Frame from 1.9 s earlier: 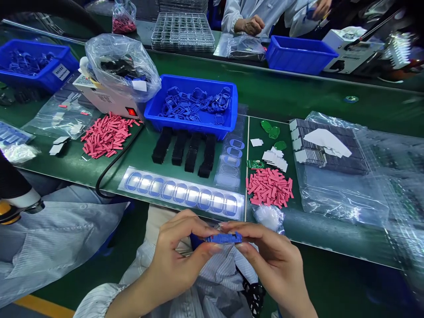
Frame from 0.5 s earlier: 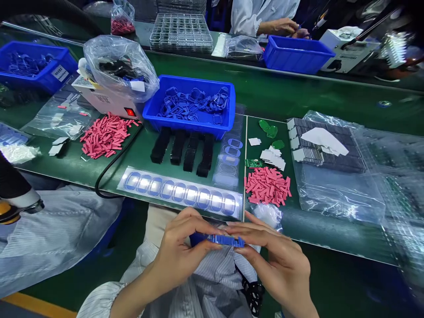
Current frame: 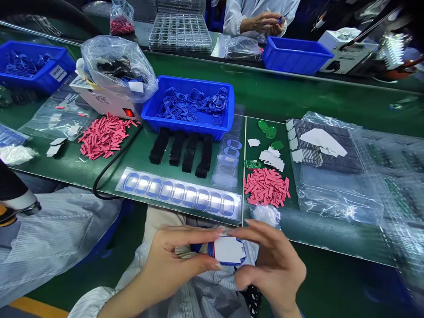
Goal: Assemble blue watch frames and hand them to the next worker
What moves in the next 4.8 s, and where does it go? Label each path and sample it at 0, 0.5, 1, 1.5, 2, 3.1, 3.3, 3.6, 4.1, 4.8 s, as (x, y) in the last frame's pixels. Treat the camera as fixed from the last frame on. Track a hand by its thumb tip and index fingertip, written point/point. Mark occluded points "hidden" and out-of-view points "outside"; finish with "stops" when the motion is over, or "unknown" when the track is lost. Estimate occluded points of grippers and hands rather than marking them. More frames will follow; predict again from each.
blue watch frame: (227, 251) (235, 246) (244, 262) (219, 255) (212, 230) (209, 233) (215, 233) (217, 231) (217, 235) (220, 233)
green circuit board: (252, 164) (252, 164) (252, 164) (249, 163) (239, 181) (251, 217) (240, 231) (224, 232) (222, 236) (223, 239)
left hand: (223, 264)/(224, 236) (227, 262)/(223, 215) (233, 248)/(242, 227) (210, 239)/(226, 235) (201, 220)/(216, 214) (198, 228)/(215, 215) (208, 237)/(215, 216) (213, 242)/(213, 216) (212, 244)/(212, 220) (216, 238)/(218, 222)
right hand: (233, 265)/(244, 228) (239, 240)/(236, 227) (245, 242)/(229, 232) (251, 163)/(249, 161) (245, 169)/(247, 169) (254, 227)/(246, 201) (248, 247)/(241, 214) (236, 247)/(227, 219) (233, 248)/(220, 223) (234, 244)/(233, 223)

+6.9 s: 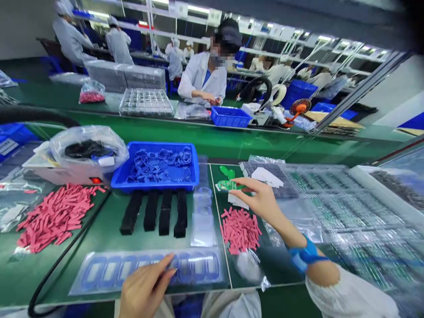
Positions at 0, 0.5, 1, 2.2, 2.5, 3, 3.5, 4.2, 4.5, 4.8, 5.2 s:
blue watch frame: (227, 185) (227, 161) (228, 158) hidden hidden hidden hidden hidden hidden hidden hidden
green circuit board: (227, 185) (227, 161) (228, 158) hidden hidden hidden hidden hidden hidden hidden hidden
dark LCD glass: hidden hidden hidden outside outside outside outside (203, 302) (203, 304) (218, 317) outside
clear protective film: hidden hidden hidden hidden hidden hidden hidden (253, 271) (248, 264) hidden hidden
right hand: (230, 191)/(230, 183) (224, 161)/(226, 156) (222, 159)/(224, 154) outside outside outside outside (258, 282)/(258, 285) (253, 277)/(244, 269) outside/(234, 292) outside

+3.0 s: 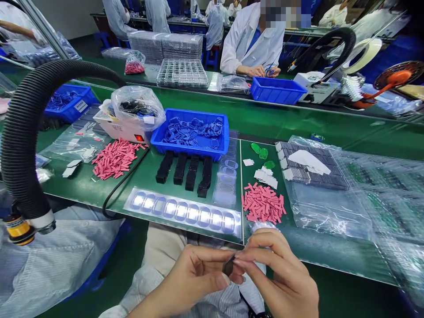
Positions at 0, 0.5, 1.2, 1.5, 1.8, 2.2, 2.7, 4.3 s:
dark LCD glass: (229, 266) (231, 268) (217, 236) (216, 237) (228, 248) (249, 280) (238, 270) (226, 240)
left hand: (231, 282)/(247, 264) (239, 292)/(246, 255) (223, 242)/(220, 227) (221, 241)/(219, 230) (236, 261)/(235, 242) (233, 276)/(265, 284) (244, 293)/(247, 262) (231, 253)/(228, 234)
right hand: (240, 255)/(238, 260) (243, 257)/(239, 265) (270, 242)/(270, 245) (265, 240)/(258, 231) (243, 262)/(247, 237) (237, 286)/(246, 266) (251, 261)/(250, 268) (258, 243)/(252, 232)

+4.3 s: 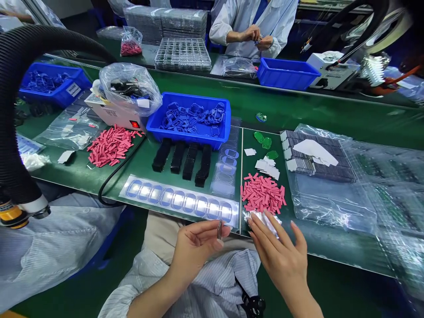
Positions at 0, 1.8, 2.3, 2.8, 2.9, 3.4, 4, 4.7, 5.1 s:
dark LCD glass: (220, 230) hidden (246, 208) (265, 238) (263, 234) (237, 255) (221, 259) (201, 237) (200, 246)
blue watch frame: hidden hidden (225, 188) (249, 259) (253, 267) (219, 253) (221, 259) (201, 237) (200, 246)
left hand: (224, 243)/(222, 224) (195, 123)/(194, 123) (233, 191)/(226, 165) (257, 281)/(252, 267) (256, 297)/(260, 280) (200, 246)/(224, 235) (201, 255)/(229, 234) (186, 233)/(203, 223) (188, 239)/(205, 231)

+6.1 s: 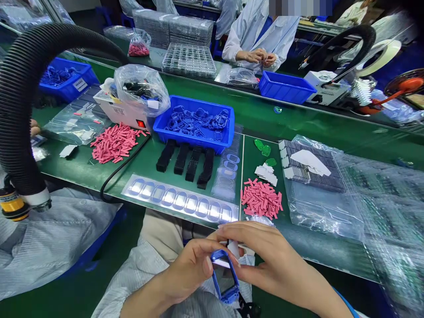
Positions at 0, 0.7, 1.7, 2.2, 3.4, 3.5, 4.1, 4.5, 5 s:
dark LCD glass: (225, 276) (231, 275) (170, 278) outside (48, 250) (62, 243) (118, 252) (169, 247) (186, 242)
blue watch frame: (225, 276) (231, 277) (170, 279) outside (48, 251) (62, 244) (117, 253) (169, 247) (186, 242)
white backing plate: (234, 250) (243, 251) (197, 250) (74, 220) (66, 253) (75, 258) (153, 247) (214, 236) (244, 259)
left hand: (210, 257)/(238, 266) (217, 259)/(244, 269) (152, 263)/(185, 266) outside/(19, 290) (46, 248)/(52, 242) (55, 241)/(62, 237) (104, 241)/(132, 235) (153, 241)/(180, 231) (173, 239)/(193, 225)
right hand: (234, 260)/(217, 239) (247, 269)/(244, 268) (207, 248)/(188, 246) (74, 222)/(73, 219) (68, 250)/(64, 254) (71, 255)/(69, 257) (164, 243)/(151, 243) (222, 235)/(202, 235) (252, 270)/(239, 242)

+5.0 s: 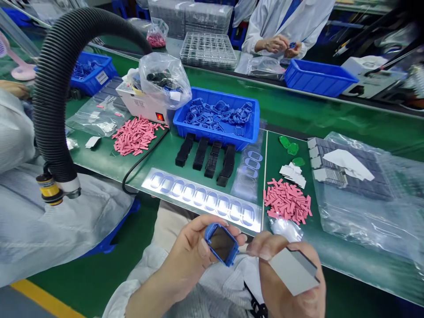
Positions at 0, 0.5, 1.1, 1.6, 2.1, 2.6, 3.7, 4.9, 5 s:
blue watch frame: (222, 244) (232, 243) (225, 239) (223, 242) (233, 241) (235, 246) (237, 240) (236, 248) (236, 248)
white backing plate: (293, 270) (242, 249) (225, 237) (223, 240) (233, 239) (235, 243) (237, 240) (236, 246) (236, 246)
pink connector strip: hidden hidden hidden hidden (252, 246) (257, 255) (247, 250) (251, 255) (250, 255)
left hand: (209, 239)/(227, 225) (225, 253)/(234, 226) (218, 232)/(228, 225) (216, 232)/(225, 226) (227, 231)/(238, 227) (226, 235)/(239, 232) (231, 242)/(236, 224) (225, 255)/(231, 231) (225, 255)/(232, 229)
right hand: (303, 284)/(283, 249) (241, 262)/(240, 253) (270, 223)/(271, 212) (277, 177)/(276, 184) (266, 249)/(257, 248) (267, 251)/(258, 252) (242, 255)/(250, 239) (242, 267)/(250, 240) (240, 266)/(249, 237)

